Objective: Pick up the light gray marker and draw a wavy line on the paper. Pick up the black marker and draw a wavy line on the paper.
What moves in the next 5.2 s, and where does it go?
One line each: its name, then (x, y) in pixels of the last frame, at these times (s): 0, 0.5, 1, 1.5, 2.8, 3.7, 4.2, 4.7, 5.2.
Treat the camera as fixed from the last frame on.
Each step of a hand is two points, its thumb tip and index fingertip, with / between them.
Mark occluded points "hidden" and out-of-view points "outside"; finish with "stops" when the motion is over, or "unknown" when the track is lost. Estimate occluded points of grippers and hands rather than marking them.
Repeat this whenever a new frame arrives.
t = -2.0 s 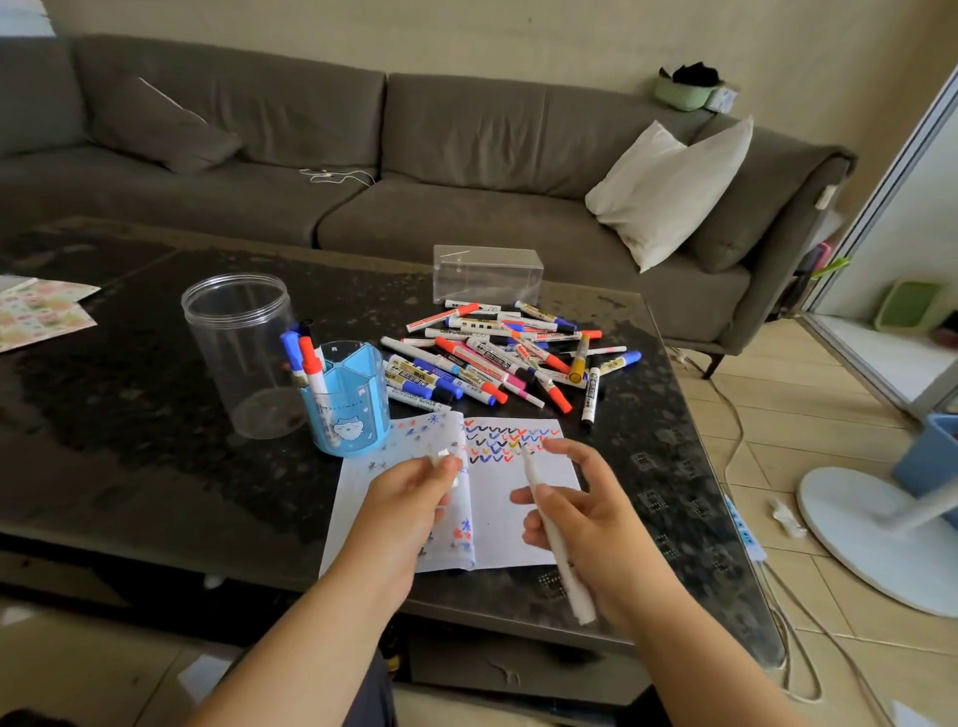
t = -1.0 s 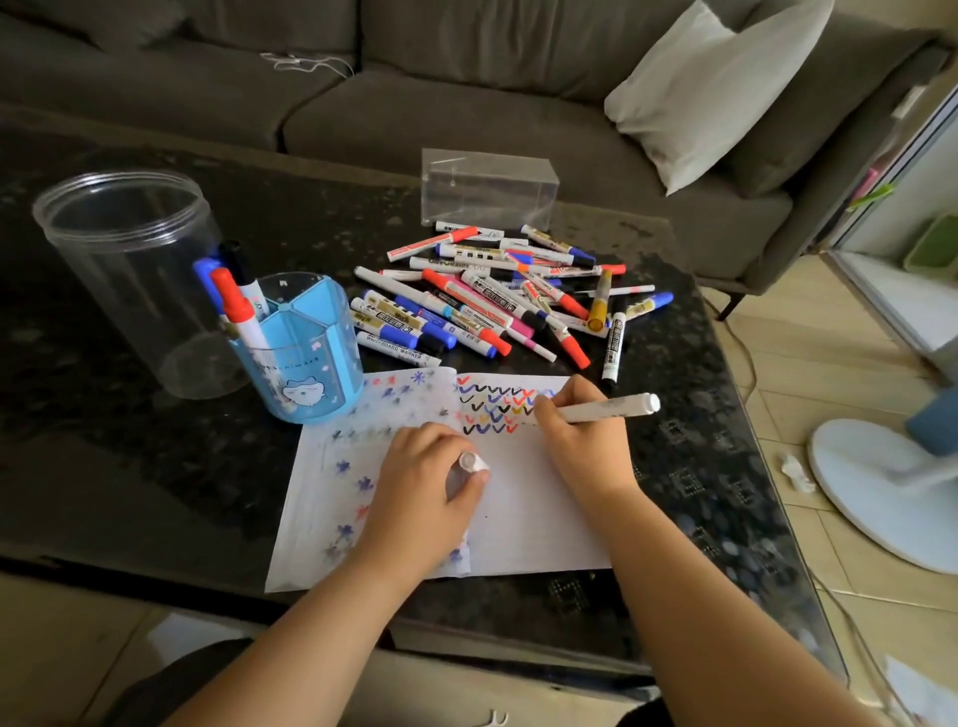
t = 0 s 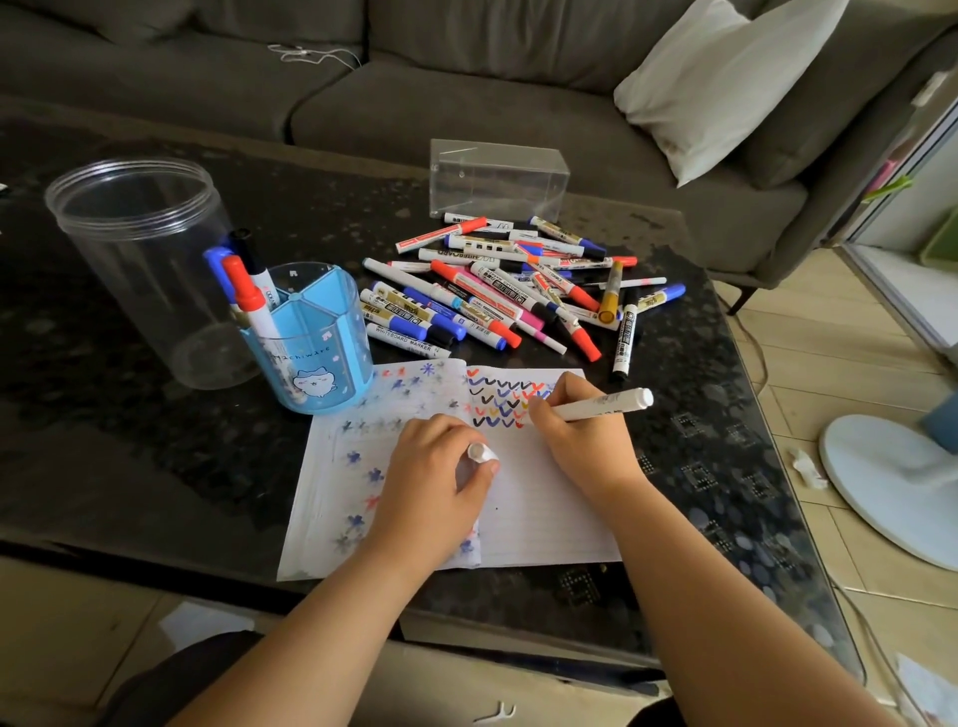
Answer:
white marker: (594, 406) (638, 396) (739, 459) (786, 535) outside hidden hidden hidden hidden
white marker cap: (481, 453) (484, 452) (519, 458) (598, 578) outside hidden hidden hidden hidden
black marker with bold label: (624, 343) (624, 343) (624, 343) (624, 343) (624, 343) (624, 343) (624, 343) (627, 333) (578, 443)
black marker cap: (625, 380) (625, 380) (625, 380) (625, 380) (625, 380) (625, 380) (625, 380) (596, 370) (559, 358)
left hand: (489, 460)/(484, 450) (493, 456)/(490, 441) (529, 467)/(543, 439) (639, 576)/(644, 594) outside (246, 572)/(242, 549) (510, 424)/(516, 394) (511, 440)/(518, 432) (510, 392)/(539, 404)
right hand: (530, 395)/(555, 418) (559, 376)/(575, 403) (661, 411)/(666, 465) (669, 465)/(727, 566) outside (353, 505)/(344, 490) (613, 442)/(608, 434) (621, 347)/(626, 375) (580, 486)/(575, 516)

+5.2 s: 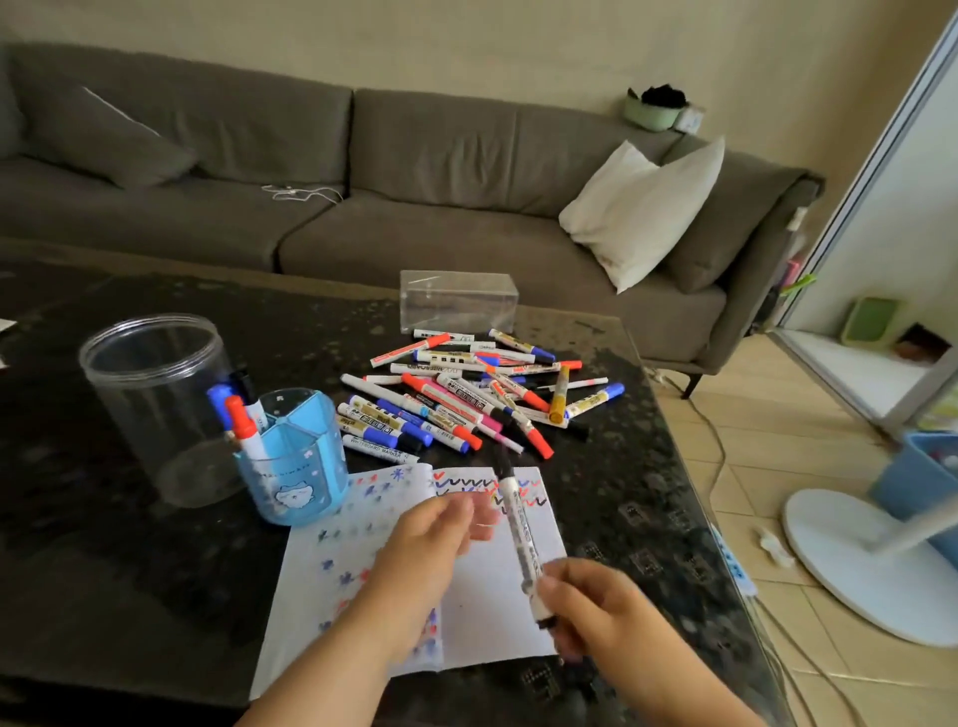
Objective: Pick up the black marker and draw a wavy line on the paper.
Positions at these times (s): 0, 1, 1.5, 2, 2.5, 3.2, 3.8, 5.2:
black marker with bold label: (522, 540) (458, 707) (545, 668) (566, 521) (560, 509) (558, 510) (574, 520) (496, 569)
black marker cap: (503, 465) (362, 595) (413, 597) (463, 548) (460, 555) (460, 555) (445, 546) (411, 619)
left hand: (465, 496)/(491, 505) (389, 592)/(425, 597) (428, 595)/(423, 573) (476, 552)/(467, 532) (470, 571)/(462, 555) (471, 565)/(464, 552) (450, 546)/(455, 529) (438, 600)/(445, 606)
right hand: (525, 580)/(524, 608) (448, 713)/outside (543, 607)/(501, 584) (523, 485)/(504, 502) (511, 496)/(531, 516) (516, 501)/(534, 517) (524, 494)/(525, 519) (474, 577)/(471, 615)

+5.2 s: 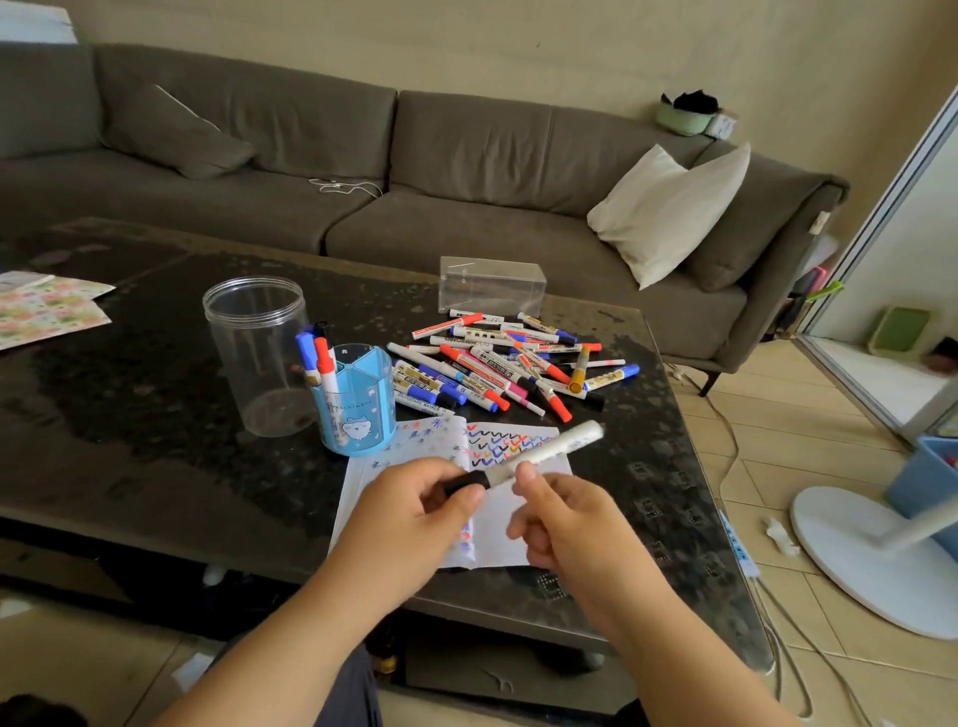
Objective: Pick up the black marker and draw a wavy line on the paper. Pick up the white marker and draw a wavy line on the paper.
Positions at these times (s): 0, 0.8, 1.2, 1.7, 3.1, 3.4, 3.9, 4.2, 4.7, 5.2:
black marker with bold label: (527, 459) (388, 345) (348, 386) (341, 391) stops
black marker cap: (465, 483) (405, 321) (345, 366) (335, 367) stops
black marker with faint label: (422, 406) (422, 406) (422, 406) (422, 406) (536, 577) (544, 588) (545, 553) (580, 480) (591, 455) (581, 455)
black marker cap: hidden hidden hidden hidden (510, 494) (513, 495) (458, 464) (492, 475) (505, 490) (504, 490)
left hand: (483, 480)/(487, 486) (329, 428)/(318, 375) (336, 442)/(330, 402) (396, 441)/(390, 413) (511, 485)/(539, 501) (521, 486)/(543, 506) (476, 456)/(478, 459) (497, 481)/(500, 463) (513, 498)/(510, 482) (516, 491)/(508, 479)
right hand: (510, 465)/(505, 499) (388, 335)/(391, 340) (344, 380)/(351, 374) (451, 416)/(459, 401) (511, 505)/(484, 546) (516, 508)/(493, 553) (532, 508)/(528, 483) (564, 466)/(548, 446) (542, 435)/(542, 452) (534, 444)/(552, 461)

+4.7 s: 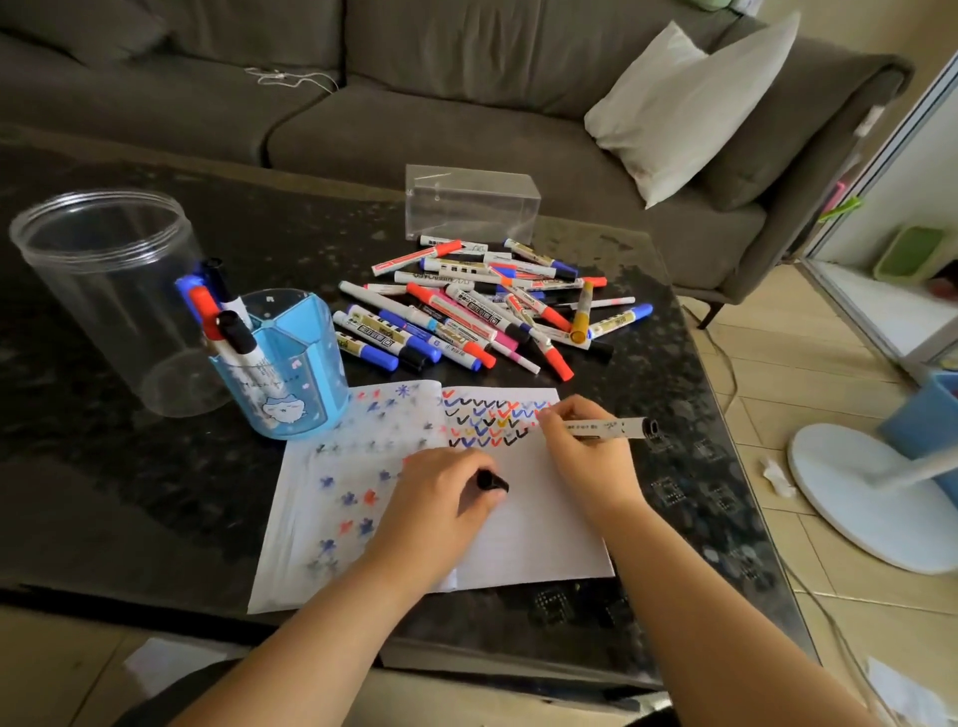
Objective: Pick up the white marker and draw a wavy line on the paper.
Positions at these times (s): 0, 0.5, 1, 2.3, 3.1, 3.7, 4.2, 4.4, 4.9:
black marker with faint label: (602, 429) (586, 430) (607, 426) outside outside (499, 664) (54, 682) outside hidden
black marker cap: (493, 481) (491, 482) (491, 479) (531, 694) (504, 702) (360, 611) outside outside hidden
left hand: (503, 491)/(499, 470) (507, 484)/(496, 466) (505, 482)/(499, 466) (542, 690)/(579, 720) (519, 703)/outside (373, 619)/(395, 547) (51, 616)/(22, 482) outside unknown
right hand: (540, 407)/(539, 427) (529, 417)/(552, 440) (548, 411)/(569, 437) (631, 593)/(620, 646) (577, 556)/(608, 654) (598, 506)/(568, 577) (250, 537)/(219, 527) outside outside

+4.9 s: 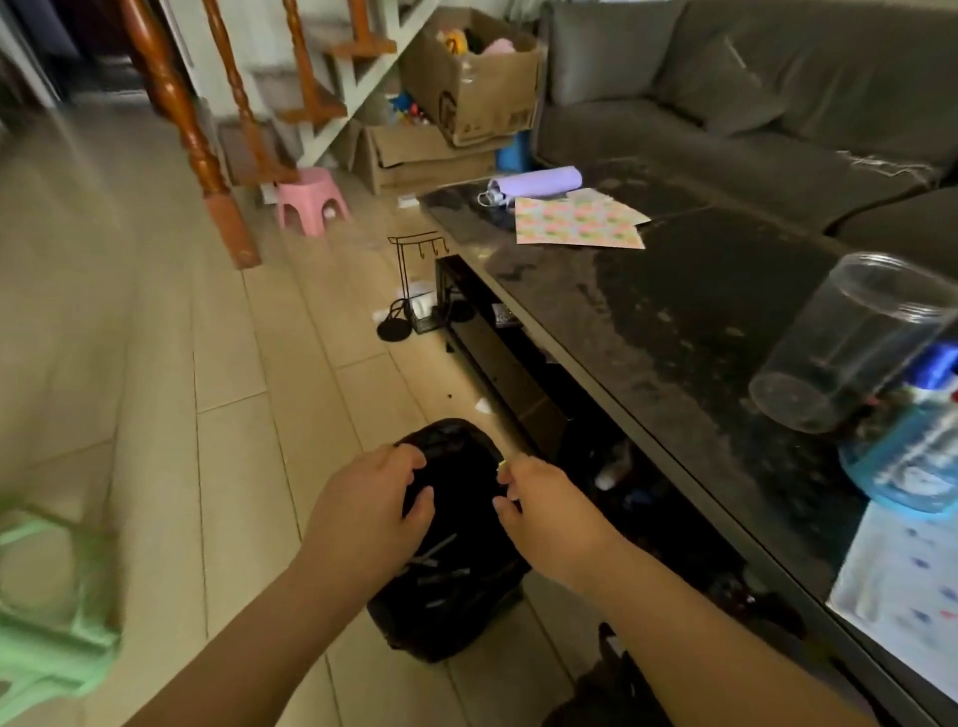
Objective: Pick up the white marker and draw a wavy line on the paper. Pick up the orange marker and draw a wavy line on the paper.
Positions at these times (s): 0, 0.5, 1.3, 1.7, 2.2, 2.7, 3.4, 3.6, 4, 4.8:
left hand: (437, 476)/(431, 446) (779, 513)/(783, 486) outside outside outside outside outside outside outside outside
right hand: (492, 489)/(496, 469) (930, 582)/(929, 564) outside outside outside outside outside outside outside outside

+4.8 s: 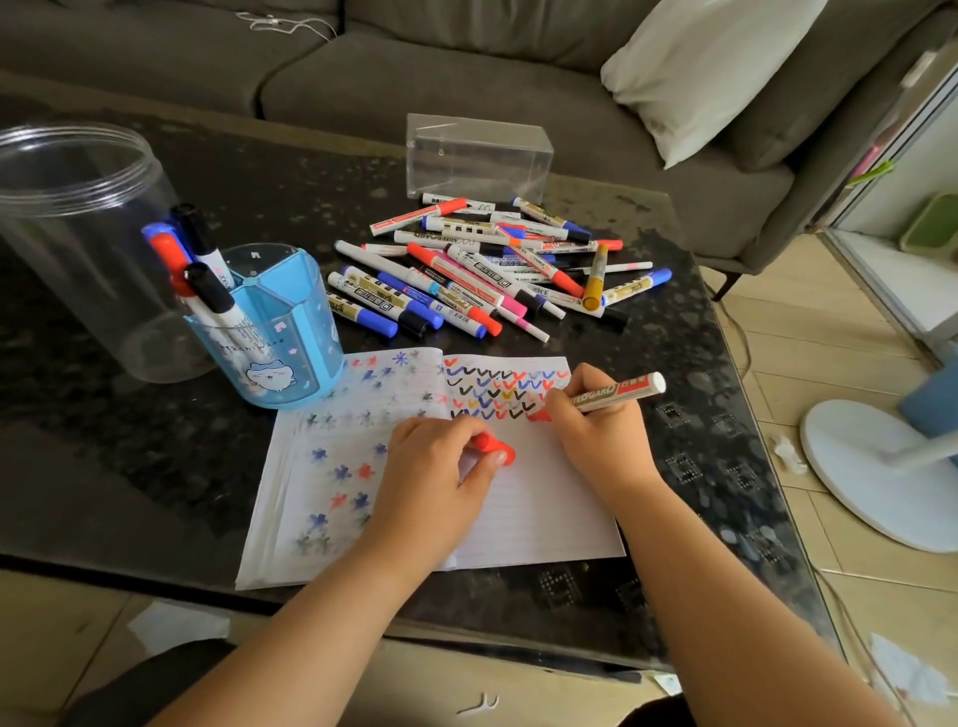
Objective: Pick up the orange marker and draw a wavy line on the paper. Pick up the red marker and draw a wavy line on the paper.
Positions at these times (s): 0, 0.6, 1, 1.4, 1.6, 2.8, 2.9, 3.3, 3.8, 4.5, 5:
red marker with lettered label: (605, 396) (636, 387) (695, 455) (713, 595) (698, 691) (349, 358) (332, 288) (280, 296) (272, 322) stops
red marker cap: (494, 448) (489, 438) (472, 466) (540, 649) outside (329, 345) (365, 247) (279, 269) (264, 290) stops
orange-red marker: (469, 309) (469, 309) (469, 309) (469, 309) (469, 309) (469, 309) (469, 309) (469, 309) (469, 309) (466, 313) (590, 421)
left hand: (503, 445)/(496, 437) (492, 435)/(492, 429) (469, 473)/(480, 452) (516, 656)/(544, 616) outside (246, 429)/(235, 363) (202, 398)/(182, 323) (194, 404)/(202, 365) (333, 399)/(339, 377) (412, 384)/(421, 359) (446, 381)/(474, 382)
right hand: (554, 394)/(570, 414) (592, 361)/(592, 391) (613, 419)/(640, 474) (616, 562)/(652, 633) (654, 683)/outside (316, 377)/(337, 365) (313, 269)/(324, 281) (258, 294)/(281, 306) (430, 352)/(436, 322) (475, 324)/(493, 327) (586, 312)/(541, 323)

